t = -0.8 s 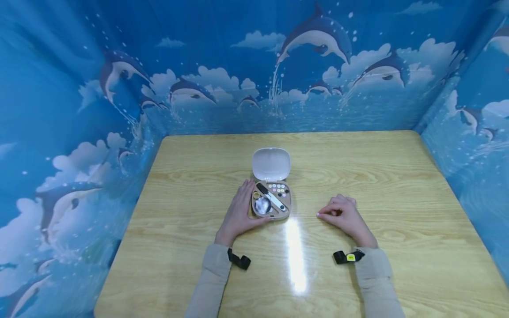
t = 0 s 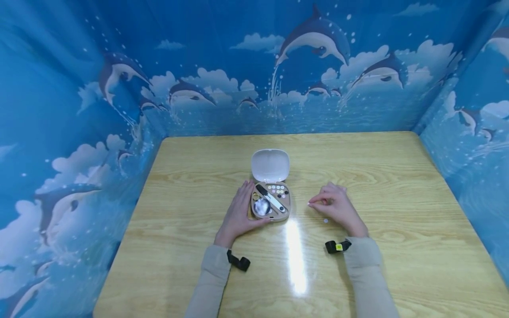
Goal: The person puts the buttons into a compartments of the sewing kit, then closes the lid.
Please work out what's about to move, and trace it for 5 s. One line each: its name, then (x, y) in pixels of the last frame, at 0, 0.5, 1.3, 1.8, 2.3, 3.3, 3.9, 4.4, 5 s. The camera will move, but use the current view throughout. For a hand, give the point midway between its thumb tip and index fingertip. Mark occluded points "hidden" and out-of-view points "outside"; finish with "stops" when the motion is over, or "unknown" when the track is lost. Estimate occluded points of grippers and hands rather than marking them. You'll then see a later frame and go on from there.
small pink button: (309, 204) (295, 196) (283, 197) stops
right hand: (309, 205) (296, 198) (283, 200) (282, 202) (282, 201) (300, 194) (320, 204) (324, 217) (326, 220)

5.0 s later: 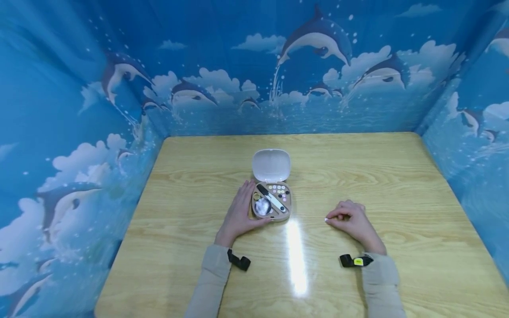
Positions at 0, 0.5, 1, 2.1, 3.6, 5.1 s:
small pale lilac button: (326, 219) (326, 218) (325, 217) (314, 202) (287, 195) (287, 196)
right hand: (327, 221) (328, 221) (326, 219) (315, 203) (287, 197) (296, 161)

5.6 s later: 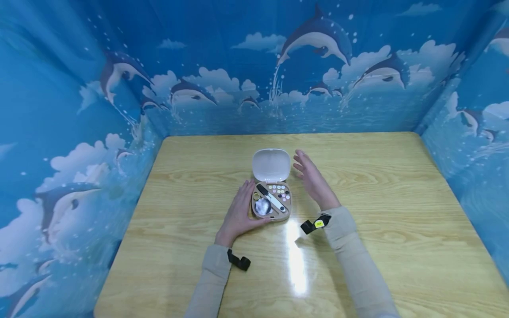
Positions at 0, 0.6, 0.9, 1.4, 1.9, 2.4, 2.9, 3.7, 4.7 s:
white hinged sewing kit lid: (271, 165) (271, 165) (271, 166) (272, 170) (272, 179) (272, 190) (272, 198) stops
right hand: (298, 152) (288, 151) (288, 153) (285, 163) (281, 178) (280, 192) (281, 201) (278, 205) (278, 204)

